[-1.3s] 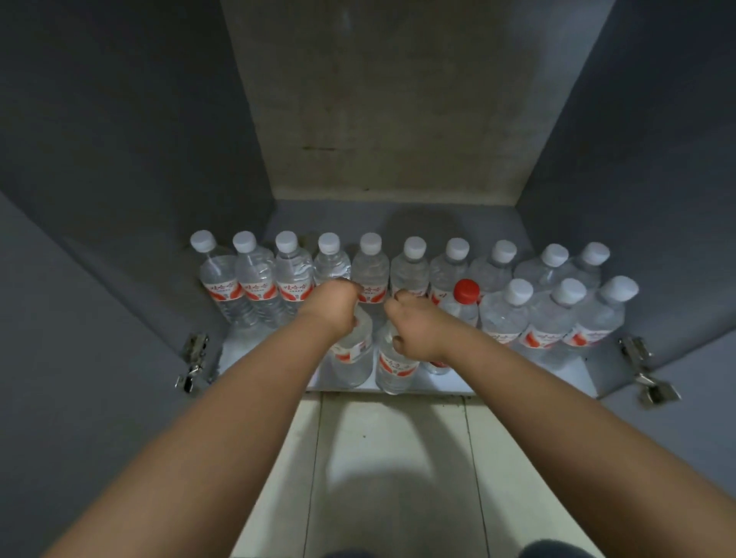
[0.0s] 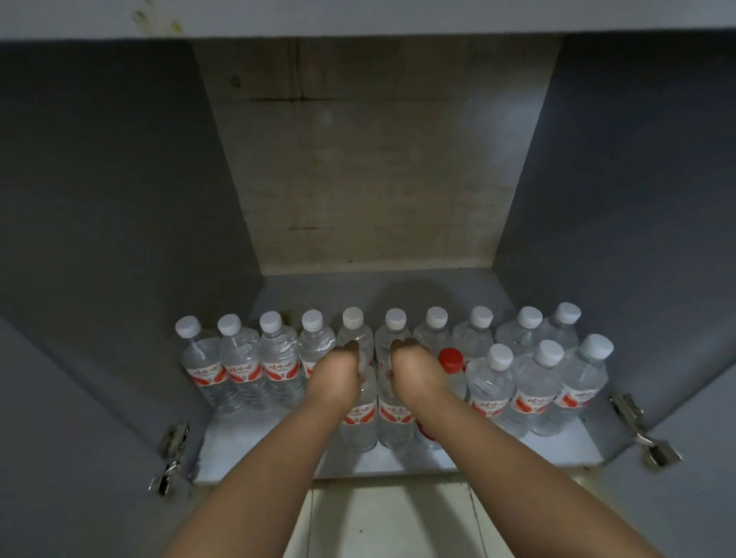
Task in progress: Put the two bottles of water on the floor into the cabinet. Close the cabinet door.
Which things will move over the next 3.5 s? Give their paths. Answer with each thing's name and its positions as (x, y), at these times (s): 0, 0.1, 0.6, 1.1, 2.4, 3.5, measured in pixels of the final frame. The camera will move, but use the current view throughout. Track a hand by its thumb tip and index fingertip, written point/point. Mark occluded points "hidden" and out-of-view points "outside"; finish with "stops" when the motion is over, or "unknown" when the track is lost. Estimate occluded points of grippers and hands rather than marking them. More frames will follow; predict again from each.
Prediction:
gray cabinet door: (63, 454) (63, 454) (63, 454) (63, 454) outside (68, 269)
gray cabinet door: (687, 483) (687, 483) (687, 483) outside outside outside
left hand: (359, 367)/(352, 359) (360, 370)/(352, 358) (375, 373)/(393, 328) outside unknown
right hand: (394, 361)/(395, 352) (395, 360)/(394, 350) (440, 363)/(421, 318) unknown

